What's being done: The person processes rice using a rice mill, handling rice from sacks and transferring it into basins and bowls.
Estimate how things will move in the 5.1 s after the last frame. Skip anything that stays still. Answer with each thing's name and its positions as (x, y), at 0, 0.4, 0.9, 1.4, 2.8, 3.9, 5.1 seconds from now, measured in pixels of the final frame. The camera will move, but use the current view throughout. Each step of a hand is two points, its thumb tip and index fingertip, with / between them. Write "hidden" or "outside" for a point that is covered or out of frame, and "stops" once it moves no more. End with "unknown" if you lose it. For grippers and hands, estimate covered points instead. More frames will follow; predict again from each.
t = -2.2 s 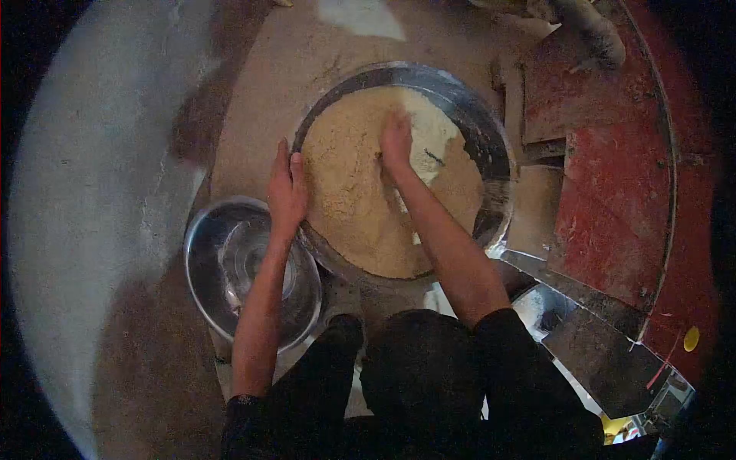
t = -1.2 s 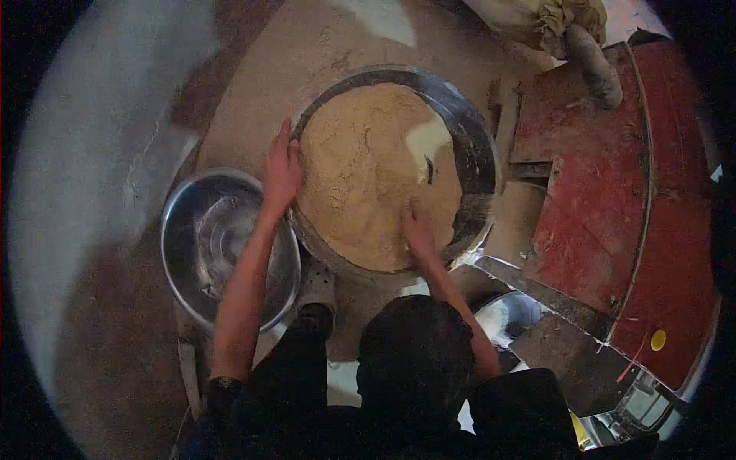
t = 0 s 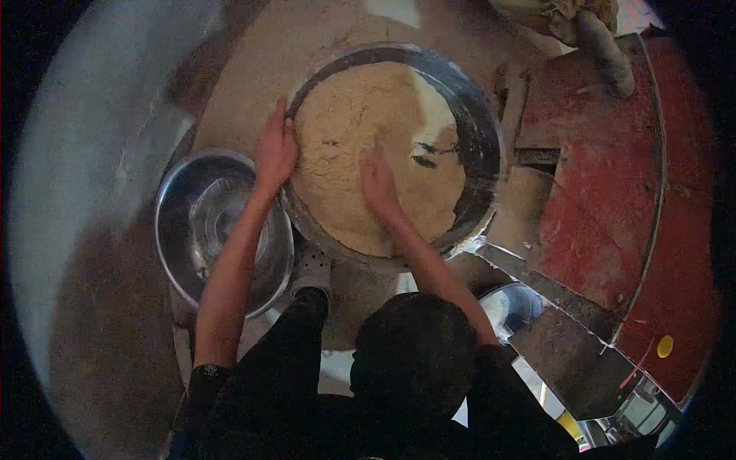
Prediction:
left hand: (288, 120)/(280, 98) (287, 123)/(281, 100) (290, 118)/(283, 99) (291, 115)/(281, 97) (296, 115)/(282, 96) (293, 114)/(282, 99) (327, 95)/(311, 68)
right hand: (363, 156)/(368, 149) (424, 134)/(435, 132) (357, 110)/(367, 109) (404, 115)/(426, 109) (364, 87)/(371, 81) (337, 165)/(341, 132) (341, 230)/(330, 206)

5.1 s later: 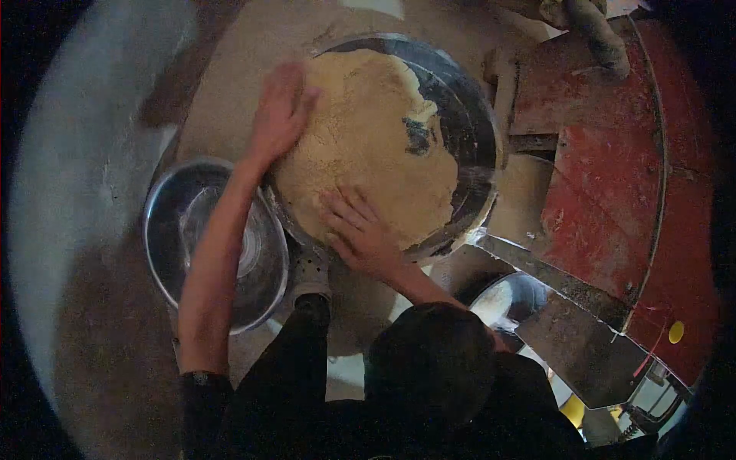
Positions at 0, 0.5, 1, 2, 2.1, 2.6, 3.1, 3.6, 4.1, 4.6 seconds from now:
stainless steel basin: (215, 245) (215, 245) (215, 245) (215, 245) (215, 245) (215, 245) (215, 245) (215, 245) (215, 245) (231, 245)
left hand: (311, 90)/(292, 64) (350, 115)/(340, 83) (327, 158)/(319, 131) (327, 165)/(331, 154) (324, 167)/(323, 152) (331, 167)/(319, 141) (331, 163)/(306, 122) (318, 159)/(290, 126) (216, 251)/(185, 243) (227, 321)/(222, 322)
right hand: (335, 232)/(322, 208) (389, 174)/(403, 168) (348, 215)/(340, 188) (398, 198)/(400, 183) (420, 198)/(422, 188) (425, 185)/(436, 171) (403, 92)/(408, 90) (320, 136)/(322, 112) (370, 152)/(381, 130) (368, 189)/(375, 171)

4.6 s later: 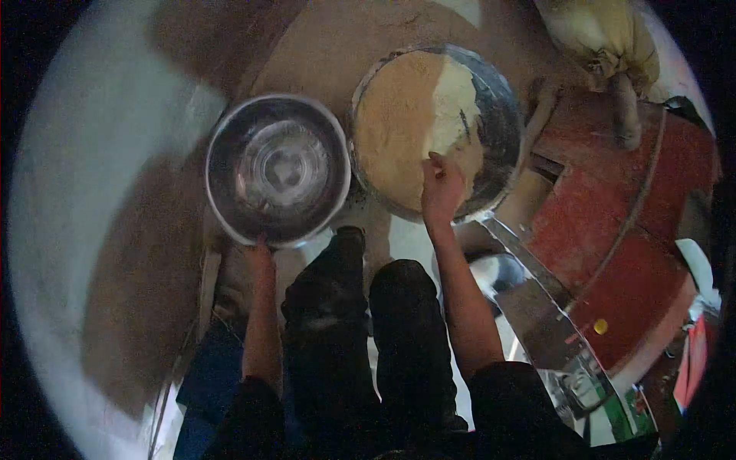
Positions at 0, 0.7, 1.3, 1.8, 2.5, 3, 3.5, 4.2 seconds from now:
stainless steel basin: (278, 171) (314, 316) (466, 316) (491, 296) (480, 286) (480, 268) (497, 251) (497, 251)
black plastic basin: (497, 282) (497, 282) (497, 282) (454, 276) (397, 303) (353, 319) (362, 310) (402, 450)
left hand: (263, 237)/(255, 238) (302, 383)/(281, 370) (442, 361)/(433, 347) (442, 307)/(433, 299) (345, 304)/(332, 299) (331, 342)/(325, 336) (371, 348)/(372, 343) outside
right hand: (429, 166)/(435, 155) (414, 339)/(423, 323) (470, 360)/(466, 358) (481, 358)/(482, 353) (474, 341)/(472, 337) (473, 321)/(469, 319) (385, 282)/(389, 273) (471, 432)/(482, 419)

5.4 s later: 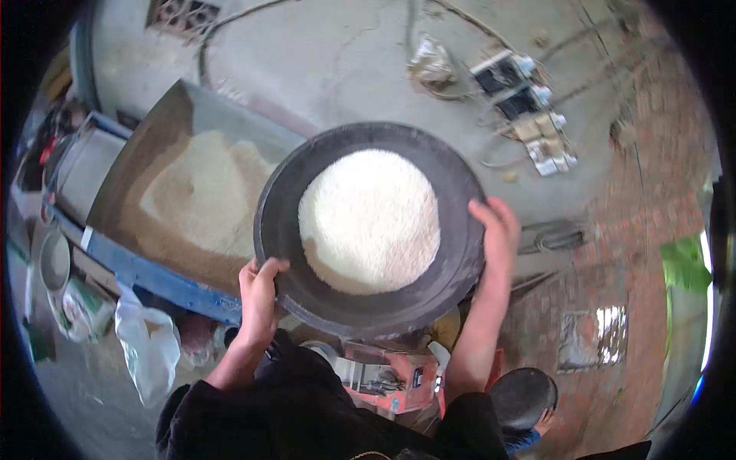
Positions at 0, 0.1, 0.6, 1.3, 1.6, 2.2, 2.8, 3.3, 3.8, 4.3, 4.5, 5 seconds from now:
stainless steel basin: (316, 375) (316, 375) (316, 375) (316, 375) (316, 375) (316, 375) (316, 375) (316, 375) (316, 375) (316, 375) (316, 375) (302, 359)
black plastic basin: (370, 229) (361, 208) (296, 140) (288, 130) (314, 139) (360, 167) (367, 174) (334, 274) (315, 318) (318, 357) (317, 370) (322, 371)
left hand: (281, 263)/(288, 261) (255, 241)/(274, 238) (265, 229)/(292, 213) (269, 207)/(302, 187) (264, 220)/(297, 204) (246, 215)/(274, 212) (310, 191)/(313, 201) (327, 261)/(316, 271) (318, 320)/(311, 322) (321, 354)/(314, 352) (314, 348)/(307, 346) (310, 337)/(307, 334)
right hand: (476, 202)/(482, 200) (466, 150)/(475, 147) (232, 44)/(248, 31) (184, 78)/(200, 53) (217, 97)/(231, 67) (448, 143)/(470, 135) (436, 163)/(440, 160) (379, 294)/(378, 294) (308, 363)/(305, 364) (294, 387)/(295, 387) (304, 389)/(306, 389) (308, 389)/(309, 390)

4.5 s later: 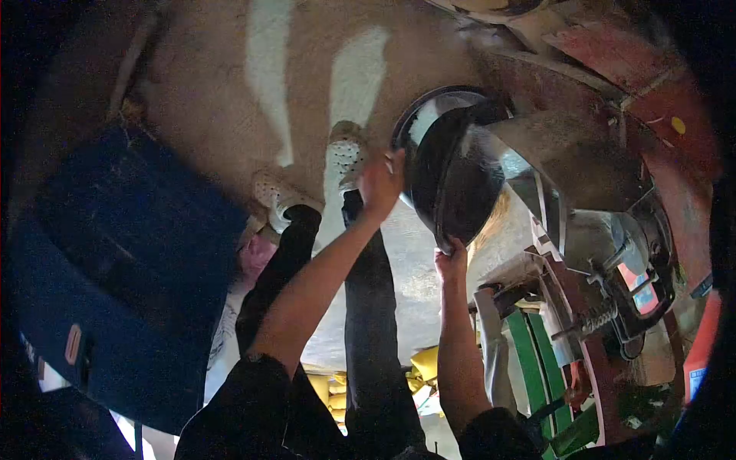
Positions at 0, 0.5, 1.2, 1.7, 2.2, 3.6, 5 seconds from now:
stainless steel basin: (435, 127) (427, 140) (285, 117) (187, 190) hidden hidden hidden
black plastic basin: (458, 176) (469, 172) (449, 147) (451, 163) stops
left hand: (410, 155)/(394, 154) (388, 123)/(380, 117) (228, 156)/(222, 143) (149, 271)/(142, 249) outside unknown
right hand: (451, 234)/(454, 235) (458, 230)/(461, 231) (434, 193)/(428, 192) (403, 196)/(394, 210) unknown

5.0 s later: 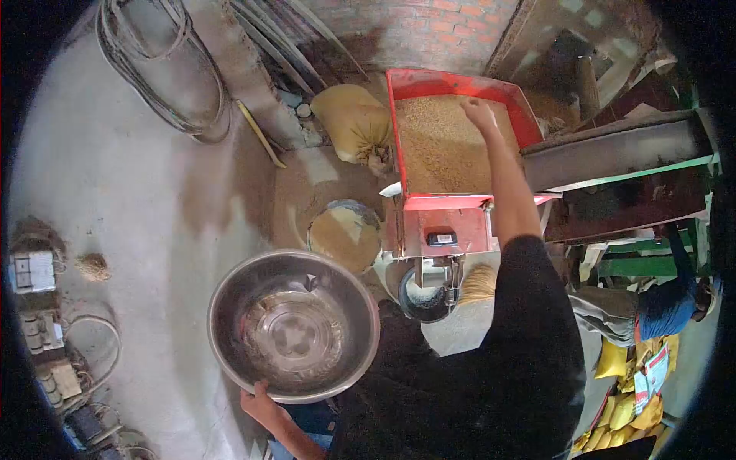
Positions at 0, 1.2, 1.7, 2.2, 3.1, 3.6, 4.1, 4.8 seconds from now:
stainless steel basin: (293, 325) (297, 306) (296, 313) (300, 306) (282, 343) (287, 384) (327, 441) (386, 409)
left hand: (263, 384)/(255, 373) (268, 363)/(261, 354) (269, 369)/(262, 363) (272, 363)/(265, 355) (285, 380)/(285, 377) (294, 401)/(299, 399) (338, 446)/(346, 446) (400, 410)/(401, 410)
right hand: (463, 101)/(469, 100) (478, 97)/(464, 100) (463, 142)/(462, 142) (450, 144)/(450, 149) (455, 100)/(459, 92) (351, 98)/(350, 84) (309, 171)/(303, 152) (428, 173)/(425, 154)

